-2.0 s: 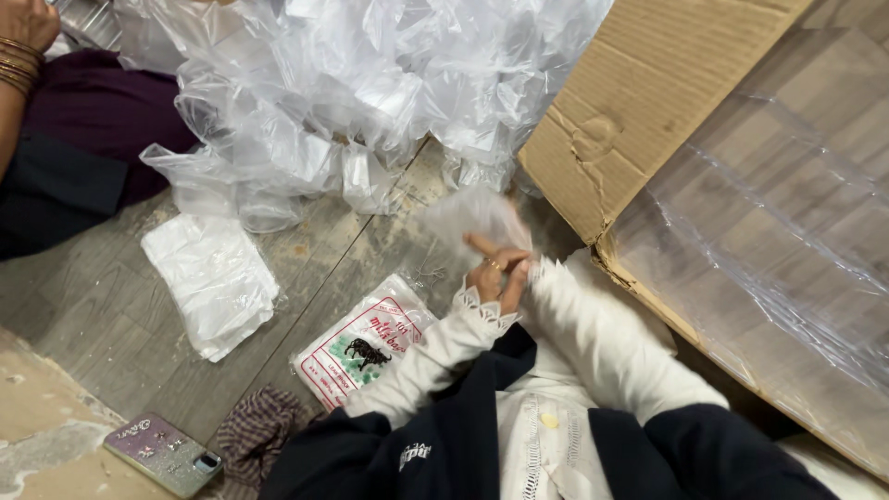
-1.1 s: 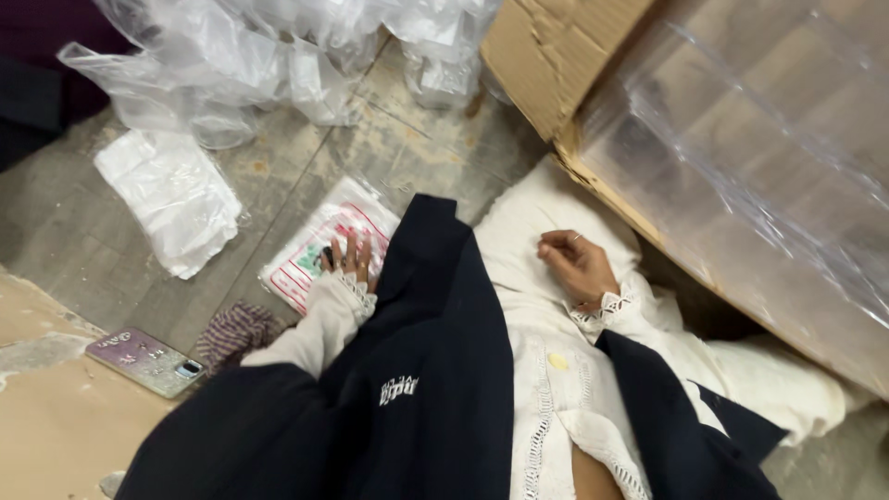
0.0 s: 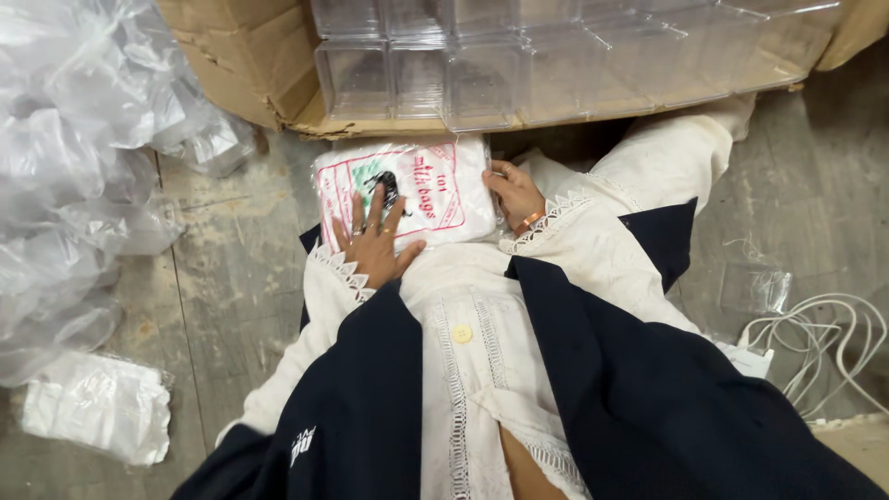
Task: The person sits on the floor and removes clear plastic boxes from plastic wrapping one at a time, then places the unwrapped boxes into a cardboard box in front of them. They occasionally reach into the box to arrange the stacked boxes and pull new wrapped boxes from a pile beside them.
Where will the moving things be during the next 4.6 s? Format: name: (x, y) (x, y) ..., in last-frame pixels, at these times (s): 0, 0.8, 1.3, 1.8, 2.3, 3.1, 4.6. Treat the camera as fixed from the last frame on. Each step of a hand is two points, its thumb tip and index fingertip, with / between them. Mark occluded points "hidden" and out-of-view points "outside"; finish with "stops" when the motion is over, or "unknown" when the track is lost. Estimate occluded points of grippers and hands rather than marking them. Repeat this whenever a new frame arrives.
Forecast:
printed milk bags packet: (400, 192) (372, 199) (376, 196) (374, 194) (379, 195) (375, 185) (272, 252)
bunch of white plastic bags: hidden hidden hidden hidden (458, 183) (543, 123) (333, 176)
left hand: (421, 247)/(398, 202) (421, 203)/(415, 200) (434, 203)/(417, 175) (438, 201)/(414, 165) (445, 217)/(386, 158) (429, 206)/(373, 151) (318, 152)/(334, 151)
right hand: (481, 172)/(476, 164) (457, 191)/(452, 192) (431, 176)/(439, 162) (434, 172)/(438, 174) (471, 183)/(485, 173) (610, 114)/(619, 96) (462, 142)/(468, 136)

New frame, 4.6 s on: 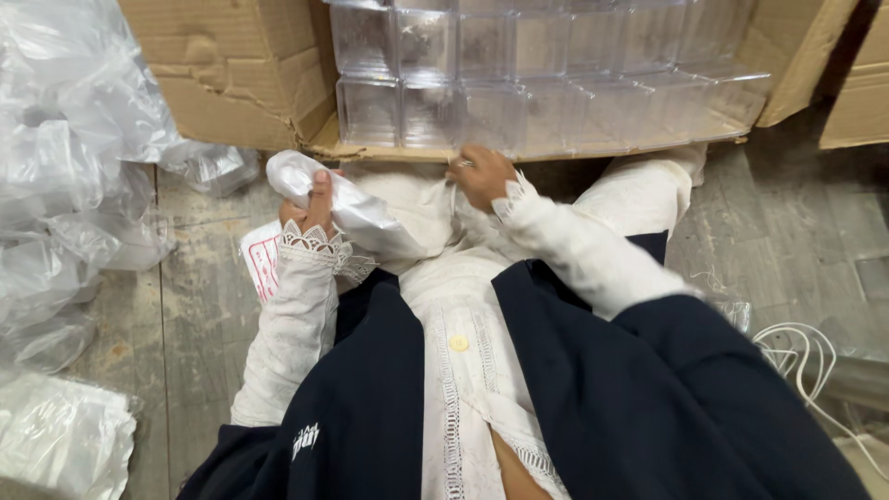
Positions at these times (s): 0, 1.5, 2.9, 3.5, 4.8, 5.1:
bunch of white plastic bags: (333, 199) (426, 150) (425, 134) (435, 167) (428, 183) (419, 183)
left hand: (321, 175)/(336, 176) (405, 103)/(435, 105) (388, 122)/(400, 114) (417, 139)/(419, 135) (446, 166)/(432, 142) (441, 164)/(431, 164)
right hand: (456, 175)/(461, 170) (460, 189)/(464, 214) (453, 188)/(435, 206) (442, 169)/(439, 159) (473, 159)/(467, 161) (473, 165)/(473, 169)

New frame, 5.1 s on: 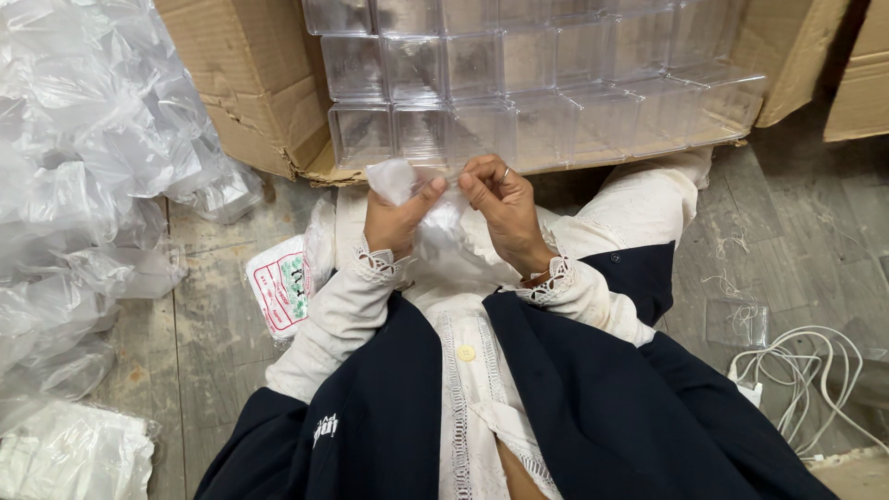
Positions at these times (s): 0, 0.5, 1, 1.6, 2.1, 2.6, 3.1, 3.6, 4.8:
bunch of white plastic bags: (417, 201) (365, 242) (431, 158) (367, 282) (371, 290) (292, 287) (323, 218) (375, 202) (485, 191)
thin clear plastic bag: (453, 194) (450, 249) (462, 157) (375, 251) (385, 252) (227, 241) (186, 253) stops
small clear plastic box: hidden (481, 135) (478, 134) (386, 233) (388, 243) (230, 237) (194, 245) stops
thin clear plastic bag: hidden hidden hidden hidden hidden hidden hidden (415, 190) (525, 185)
left hand: (437, 182)/(428, 182) (383, 238)/(395, 238) (462, 125)/(459, 117) (334, 261)/(337, 252) (361, 246)/(371, 242) (230, 244)/(263, 247) (287, 180)/(296, 165) (402, 185)/(390, 182) (490, 146)/(491, 148)
right hand: (468, 182)/(468, 186) (506, 210)/(505, 209) (506, 123)/(505, 119) (401, 200)/(412, 220) (407, 209)/(413, 223) (406, 224)/(417, 219) (367, 208)/(357, 176) (431, 181)/(427, 180) (556, 168)/(557, 159)

